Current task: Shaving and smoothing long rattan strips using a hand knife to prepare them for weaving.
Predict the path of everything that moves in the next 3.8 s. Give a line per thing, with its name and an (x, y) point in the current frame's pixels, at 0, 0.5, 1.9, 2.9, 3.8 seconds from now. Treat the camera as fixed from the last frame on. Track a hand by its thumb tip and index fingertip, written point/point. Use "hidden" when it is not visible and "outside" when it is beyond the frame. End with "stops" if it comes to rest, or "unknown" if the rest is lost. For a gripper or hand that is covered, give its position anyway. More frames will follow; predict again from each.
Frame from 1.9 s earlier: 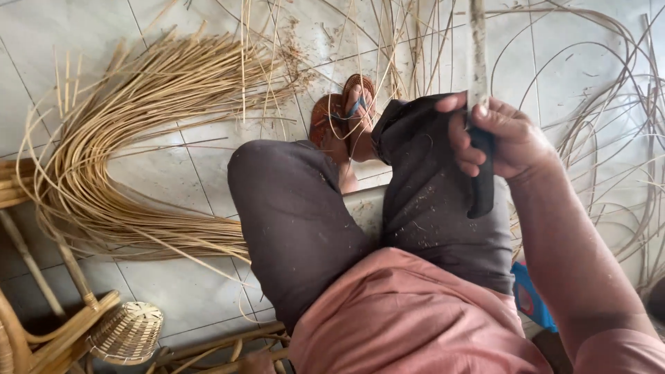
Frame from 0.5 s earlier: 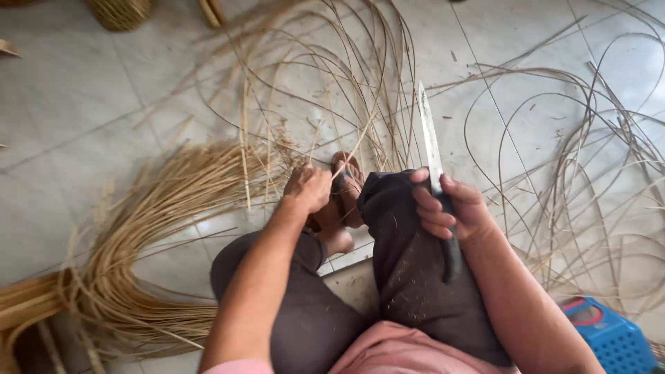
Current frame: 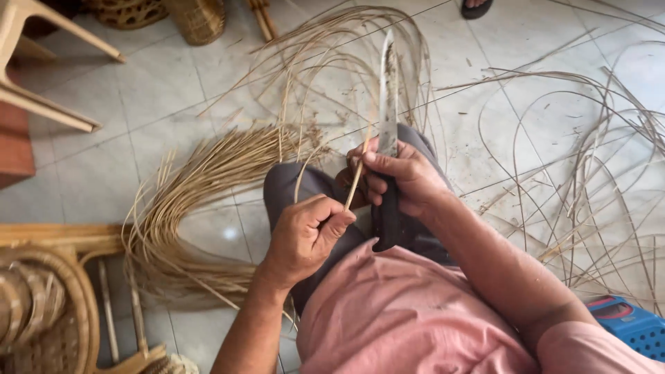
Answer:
black-handled knife: (388, 137) (481, 157) (533, 169) (445, 186) (405, 190)
long rattan strip: (356, 179) (384, 235) (438, 233) (391, 241) (352, 236)
left hand: (350, 212)/(343, 226) (302, 317)/(304, 318) (324, 349)/(316, 334) (353, 300)/(343, 300) (327, 273)/(320, 276)
right hand: (369, 154)/(363, 152) (476, 143)/(469, 138) (557, 141)/(554, 140) (429, 187)/(425, 185) (388, 196)/(384, 197)

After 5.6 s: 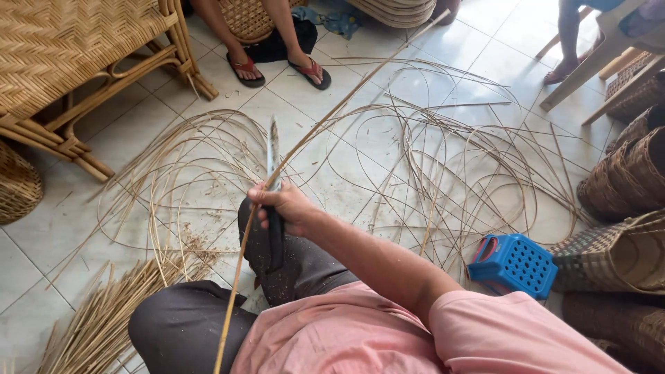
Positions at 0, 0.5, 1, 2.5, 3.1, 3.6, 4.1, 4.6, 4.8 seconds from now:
black-handled knife: (273, 183) (230, 268) (240, 222) (230, 194) (209, 226) (260, 192) (236, 174) (169, 238) (124, 285)
long rattan strip: (272, 182) (221, 254) (232, 284) (227, 275) (216, 251) (217, 258) (185, 262) (190, 324) (151, 324)
right hand: (251, 194)/(256, 193) (212, 288)/(218, 287) (221, 241)/(223, 240) (222, 194)/(207, 197) (215, 252)/(199, 254) (252, 194)/(237, 196) (222, 176)/(228, 190) (149, 252)/(169, 261) (110, 296)/(133, 309)

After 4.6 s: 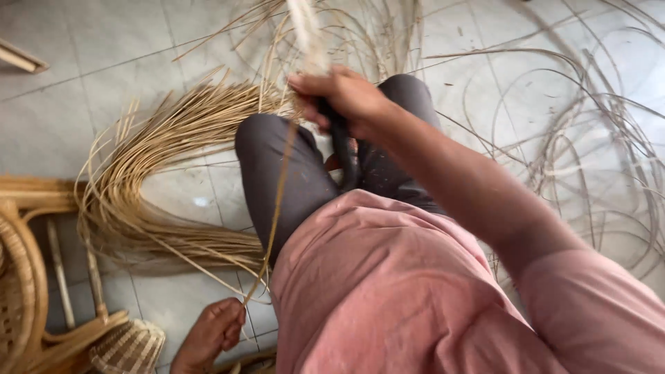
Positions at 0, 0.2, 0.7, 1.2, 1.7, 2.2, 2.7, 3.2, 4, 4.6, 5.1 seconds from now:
black-handled knife: (320, 78) (260, 101) (409, 92) (434, 141) (357, 144) (354, 157) (381, 97) (341, 162) (395, 94) (524, 35) outside
long rattan strip: (284, 171) (253, 150) (350, 157) (342, 105) (364, 125) (347, 126) (349, 129) (354, 125) (375, 93) (308, 130) (409, 133)
left hand: (238, 307)/(239, 324) (264, 315)/(262, 334) (259, 291)/(262, 310) (308, 173)/(319, 192) (334, 172)/(342, 193) (329, 179)/(339, 192) (326, 194)/(335, 207) (323, 177)/(322, 183) (320, 194)/(327, 210) (258, 238)/(257, 254) (232, 295)/(229, 313)
right hand: (297, 82)/(307, 102) (245, 103)/(258, 129) (399, 77)/(398, 95) (449, 119)/(412, 117) (377, 158)/(353, 143) (369, 159)/(344, 141) (386, 117)/(361, 92) (350, 162)/(333, 150) (391, 114)/(374, 89) (512, 29)/(511, 5) outside

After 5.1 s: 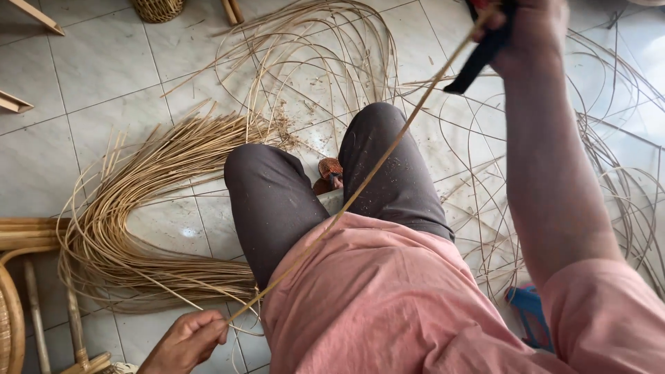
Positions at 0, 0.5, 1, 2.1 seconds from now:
black-handled knife: (497, 26) (483, 40) (397, 99) (361, 132)
long rattan strip: (384, 156) (374, 165) (283, 198) (344, 123)
left hand: (220, 326)/(218, 346) (245, 364)/outside (268, 266)/(274, 279) (315, 205)/(325, 218)
right hand: outside (474, 21)/(475, 19) (394, 79)/(383, 79) (359, 152)/(349, 138)

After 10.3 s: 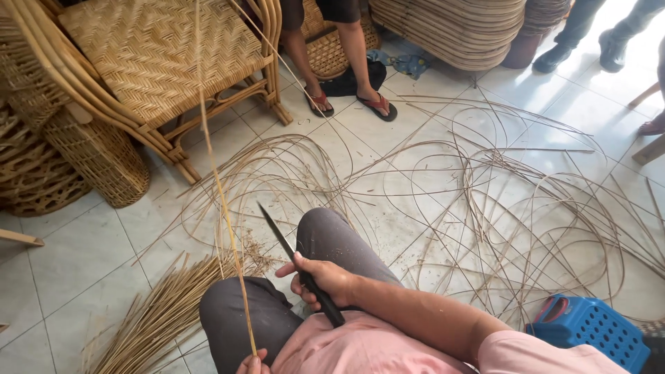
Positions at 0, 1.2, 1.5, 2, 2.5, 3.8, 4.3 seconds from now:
black-handled knife: (296, 262) (273, 229) (264, 248) (281, 273) (294, 248) (288, 307) (301, 260)
long rattan strip: (223, 203) (271, 254) (262, 242) (265, 239) (280, 222) (282, 233) (293, 222)
left hand: (255, 355)/(264, 347) (280, 363)/(294, 354) (270, 336)/(284, 329) (272, 324)/(286, 318) (290, 339)/(304, 338) (276, 322)/(291, 325) unknown
right hand: (298, 252)/(279, 274) (268, 248)/(271, 254) (262, 242)/(257, 258) (282, 275)/(266, 269) (294, 245)/(281, 244) (303, 289)/(282, 283) (299, 255)/(287, 246)

